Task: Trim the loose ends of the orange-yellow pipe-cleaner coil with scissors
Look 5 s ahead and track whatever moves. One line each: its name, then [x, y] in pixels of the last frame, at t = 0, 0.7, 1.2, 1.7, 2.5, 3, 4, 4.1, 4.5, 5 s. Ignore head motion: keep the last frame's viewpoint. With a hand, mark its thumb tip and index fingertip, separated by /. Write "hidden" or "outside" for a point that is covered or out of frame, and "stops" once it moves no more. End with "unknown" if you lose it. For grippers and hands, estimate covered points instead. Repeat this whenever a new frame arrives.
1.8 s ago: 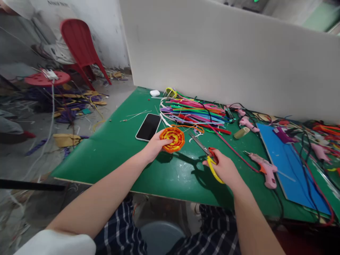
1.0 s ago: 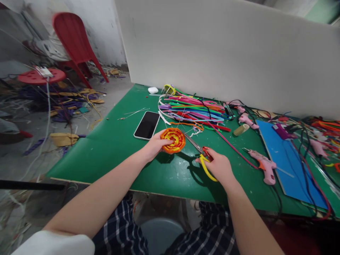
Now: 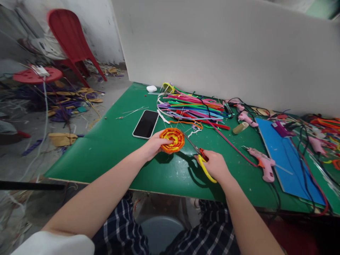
right hand: [196, 157]/[205, 161] [197, 156]/[204, 162] [198, 156]/[202, 162] [192, 162]/[199, 155] [192, 158]/[203, 161] [194, 156]/[202, 161] [194, 156]/[204, 161] [194, 156]/[203, 161] [191, 161]/[199, 155] [190, 164]/[197, 153]

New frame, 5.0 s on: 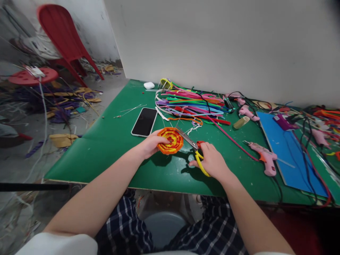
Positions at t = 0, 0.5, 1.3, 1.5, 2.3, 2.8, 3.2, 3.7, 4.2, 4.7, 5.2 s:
orange-yellow pipe-cleaner coil: [170, 140] [171, 141] [169, 143] [168, 143] [170, 138] [167, 132] [168, 138] [170, 140] [170, 141] stops
scissors with yellow and red handles: [197, 150] [198, 151] [197, 152] [196, 152] [208, 142] [202, 147] [197, 147] [196, 148] [196, 149] stops
left hand: [170, 143]/[176, 134] [170, 143]/[175, 135] [168, 145]/[174, 136] [168, 144]/[174, 136] [173, 140]/[174, 131] [169, 131]/[169, 127] [171, 135]/[172, 129] [173, 137]/[175, 132] [173, 138]/[175, 133] [174, 140]/[176, 136] [175, 141]/[178, 136]
right hand: [190, 161]/[197, 149] [190, 161]/[198, 150] [193, 155]/[201, 156] [196, 155]/[201, 157] [199, 150]/[203, 147] [194, 154]/[201, 146] [189, 157]/[199, 151] [191, 156]/[199, 150] [192, 154]/[198, 151] [193, 154]/[201, 155] [196, 154]/[201, 156]

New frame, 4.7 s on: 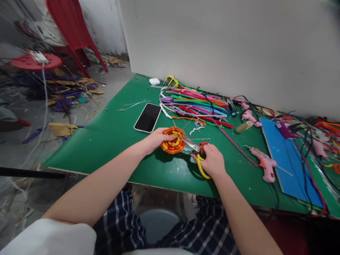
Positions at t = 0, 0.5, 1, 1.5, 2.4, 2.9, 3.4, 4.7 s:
right hand: [195, 154]/[202, 156] [197, 155]/[202, 157] [191, 156]/[200, 152] [190, 158]/[198, 149] [190, 157]/[198, 149] [190, 157]/[199, 149] [190, 157]/[199, 152] [191, 156]/[201, 155]

